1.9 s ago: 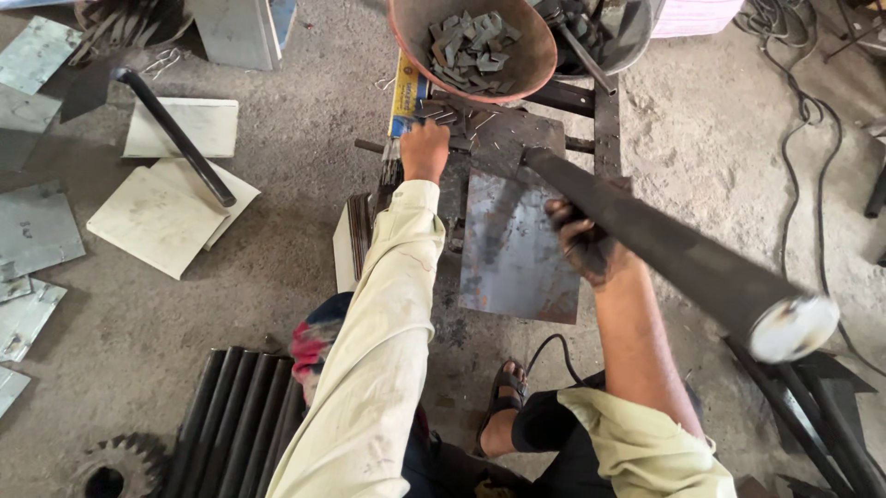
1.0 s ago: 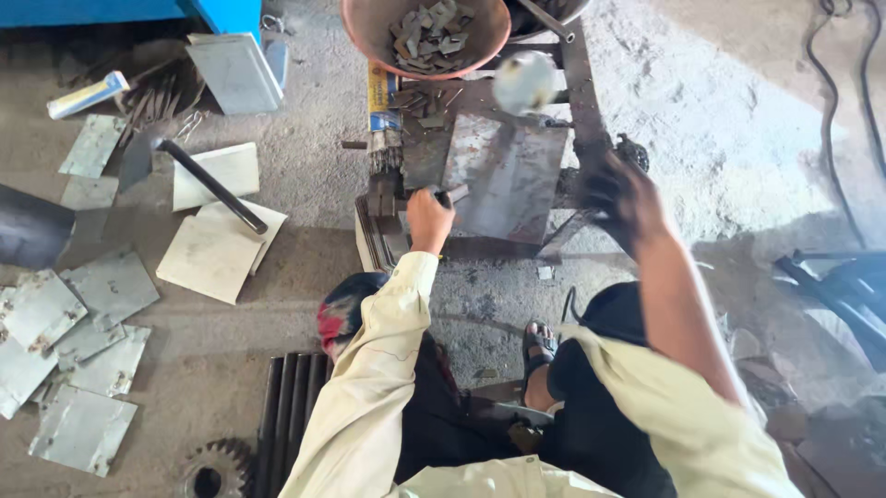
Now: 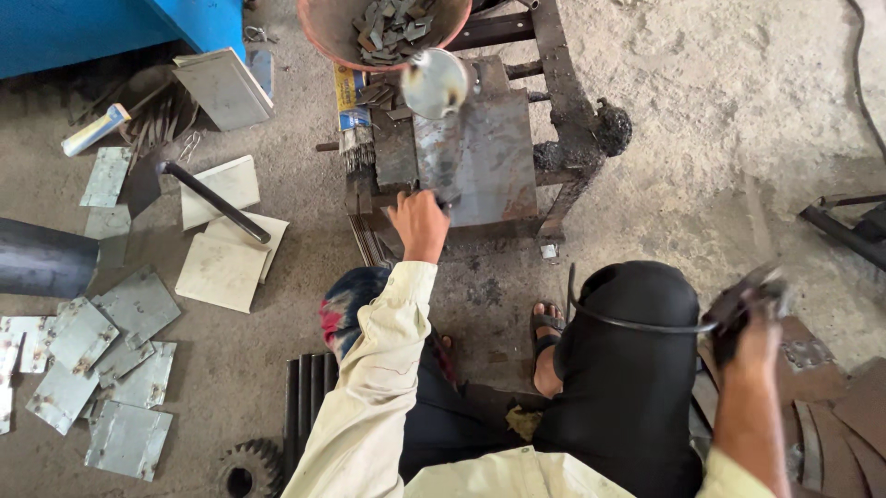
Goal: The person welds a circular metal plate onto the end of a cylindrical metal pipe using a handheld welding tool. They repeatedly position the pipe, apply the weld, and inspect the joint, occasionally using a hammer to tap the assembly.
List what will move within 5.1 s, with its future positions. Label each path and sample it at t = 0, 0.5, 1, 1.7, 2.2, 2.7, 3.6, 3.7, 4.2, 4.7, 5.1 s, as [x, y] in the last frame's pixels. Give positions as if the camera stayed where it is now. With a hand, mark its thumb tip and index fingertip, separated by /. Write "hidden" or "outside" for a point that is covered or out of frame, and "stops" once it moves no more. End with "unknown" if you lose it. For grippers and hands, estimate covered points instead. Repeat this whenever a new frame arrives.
capped steel pipe with blade plate: [448, 122] [448, 122] [448, 122] [448, 122] [465, 88] [465, 103] [456, 79] [457, 79] [479, 95] [465, 87] [477, 87]
welding electrode holder with rod: [745, 304] [631, 179] [638, 182] [632, 191] [596, 195] [584, 190] [568, 197] [569, 199] [612, 189] [624, 199] [618, 203]
small metal tab: [430, 186] [418, 184] [455, 172] hidden hidden hidden hidden hidden hidden [469, 116] [470, 117]
left hand: [444, 206]/[435, 197] [439, 197]/[439, 198] [454, 184]/[440, 186] [465, 171]/[453, 176] [472, 117]/[454, 110] [483, 126]/[454, 108] [474, 126]/[467, 129] [475, 126]/[468, 130] [475, 135]/[466, 129] [477, 129]/[453, 122] [473, 135]/[460, 133]
right hand: [745, 290]/[747, 286] [620, 186]/[633, 175] [595, 204]/[663, 167] [609, 191]/[679, 163] [603, 185]/[602, 185] [580, 181]/[587, 181] [571, 182]/[574, 185] [572, 185]/[578, 187] [553, 197]/[638, 184] [568, 202]/[650, 209] [574, 202]/[650, 197]

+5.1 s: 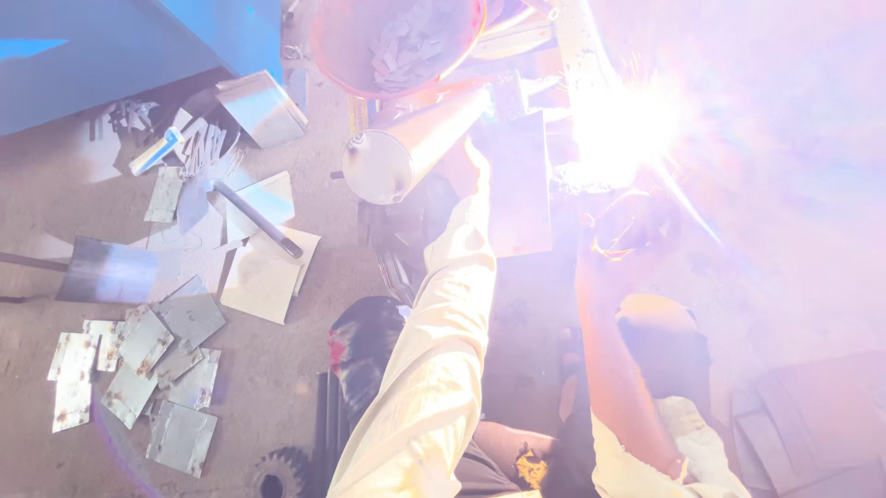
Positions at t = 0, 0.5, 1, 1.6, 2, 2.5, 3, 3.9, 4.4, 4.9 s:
capped steel pipe with blade plate: [443, 125] [442, 121] [439, 118] [438, 125] [437, 126] [438, 129] [433, 131] [447, 122] [467, 138] [455, 143]
welding electrode holder with rod: [637, 221] [594, 213] [563, 201] [557, 204] [557, 202] [558, 202] [559, 202] [579, 212] [578, 218] [577, 225]
left hand: [486, 142]/[473, 140] [491, 138]/[475, 143] [491, 136]/[474, 142] [492, 137]/[474, 140] [492, 139]/[471, 135] [493, 146]/[487, 144] [492, 145]/[482, 139] [487, 133]/[471, 132] [486, 137]/[447, 126] [484, 148]/[430, 127]
right hand: [584, 221]/[676, 214] [561, 211]/[619, 203] [531, 202]/[580, 194] [532, 200]/[573, 196] [530, 201]/[573, 197] [531, 204]/[572, 197] [545, 201]/[579, 196] [558, 206]/[596, 205] [566, 207]/[598, 206] [567, 213]/[592, 210]

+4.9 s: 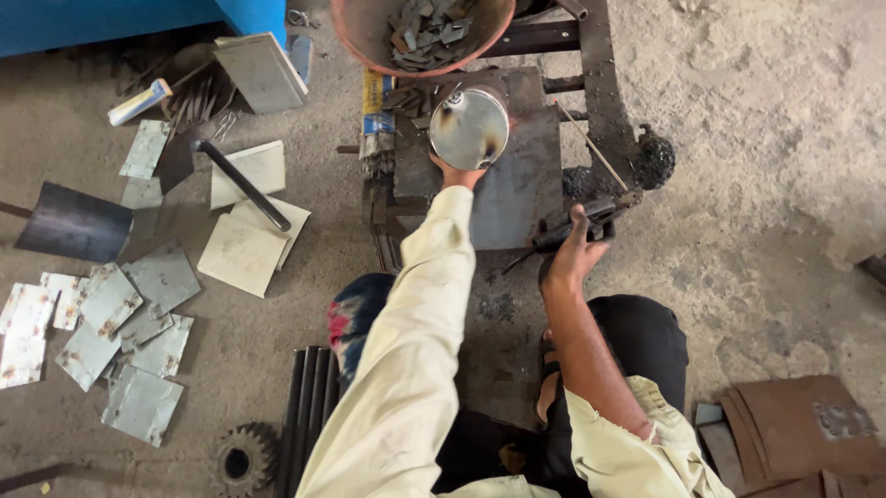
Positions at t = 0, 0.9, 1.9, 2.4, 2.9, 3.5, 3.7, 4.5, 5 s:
capped steel pipe with blade plate: [475, 130] [517, 86] [490, 96] [477, 96] [472, 99] [466, 100] [467, 96] [482, 84] [476, 93]
welding electrode holder with rod: [584, 223] [607, 203] [576, 184] [577, 193] [569, 199] [587, 185] [590, 184] [579, 197] [567, 204]
left hand: [499, 141]/[448, 113] [451, 221]/[435, 210] [443, 214]/[428, 205] [441, 213]/[427, 199] stops
right hand: [578, 209]/[599, 210] [566, 214]/[623, 199] [536, 205]/[599, 177] [532, 210]/[601, 186] [526, 216]/[589, 191] [550, 202]/[600, 175] [557, 201]/[598, 174] [538, 219]/[598, 190] [529, 222]/[583, 186]

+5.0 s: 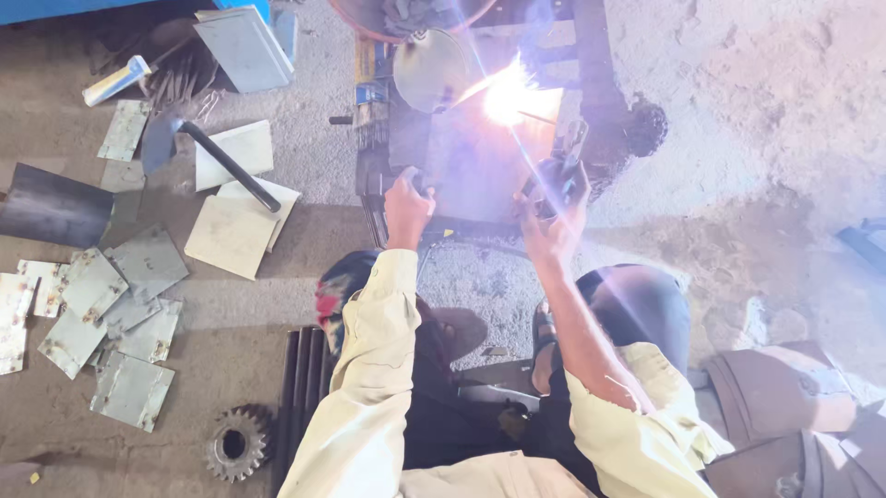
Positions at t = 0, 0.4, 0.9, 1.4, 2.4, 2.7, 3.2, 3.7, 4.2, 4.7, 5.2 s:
capped steel pipe with blade plate: [464, 72] [466, 72] [470, 70] [476, 67] [464, 83] [463, 85] [464, 85] [459, 83] [458, 97] [465, 104] [528, 97]
welding electrode holder with rod: [556, 180] [548, 181] [546, 179] [580, 181] [546, 183] [549, 179] [552, 181] [547, 185] [702, 284] [671, 364] [636, 366]
left hand: [431, 190]/[419, 177] [430, 192]/[421, 178] [432, 191]/[420, 175] [432, 189]/[422, 178] [436, 191]/[426, 180] [434, 193]/[423, 180] [432, 191]/[422, 179] [434, 193]/[426, 184] [437, 159]/[408, 142] [412, 61]/[469, 61] [519, 46]/[522, 46]
right hand: [519, 199]/[572, 161] [507, 205]/[557, 164] [509, 205]/[557, 164] [537, 185]/[589, 166] [531, 177]/[565, 178] [530, 174]/[560, 173] [535, 176]/[565, 173] [542, 175]/[568, 174] [734, 267]/[698, 258] [702, 377]/[665, 371] [768, 432]/[750, 414]

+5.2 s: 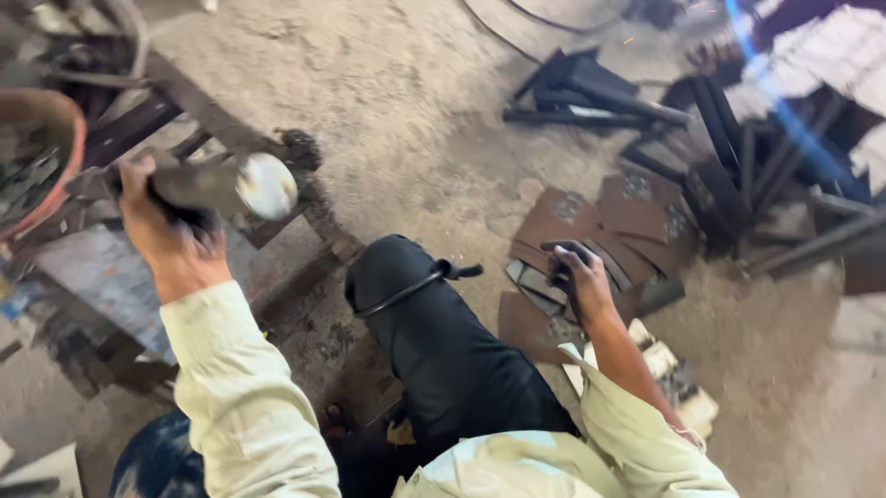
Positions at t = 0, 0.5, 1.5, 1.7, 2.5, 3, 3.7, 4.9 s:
capped steel pipe with blade plate: [187, 191] [392, 65] [742, 182] [718, 164] hidden hidden hidden hidden
rusty curved steel plate: [556, 224] [556, 224] [556, 224] [556, 224] [556, 224] [556, 224] [596, 220] [543, 272]
left hand: [135, 165]/[141, 163] [484, 240]/[477, 198] [284, 317]/[260, 270] [312, 329]/[303, 282] [321, 348]/[321, 324] [305, 356]/[306, 333] [255, 391]/[257, 374] [247, 375]/[250, 358]
right hand: [559, 256]/[546, 254] [505, 322]/[479, 283] [740, 232]/[783, 198] [728, 186]/[747, 180] [560, 365]/[563, 364] [590, 341]/[580, 343] [600, 293]/[586, 295] [552, 351]/[554, 361]

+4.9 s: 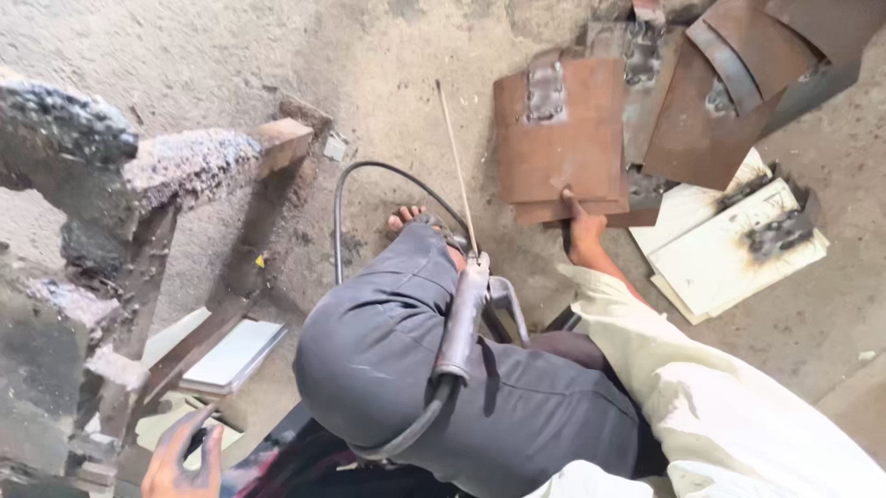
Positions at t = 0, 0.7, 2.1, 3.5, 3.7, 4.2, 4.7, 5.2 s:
rusty curved steel plate: [558, 131] [563, 123] outside [138, 415] stops
dark steel pipe: hidden hidden hidden outside outside [412, 389] [392, 420] outside
left hand: [218, 426]/[206, 407] [253, 422]/[239, 400] [286, 482]/outside outside outside [436, 369]/[422, 371] [408, 391]/[398, 390] [295, 490]/outside
right hand: [569, 192]/[571, 193] [572, 150]/[595, 138] outside [335, 357]/[327, 331] [332, 371]/[324, 348] [374, 271]/[366, 260] [342, 360]/[331, 338] [299, 414]/[289, 390]

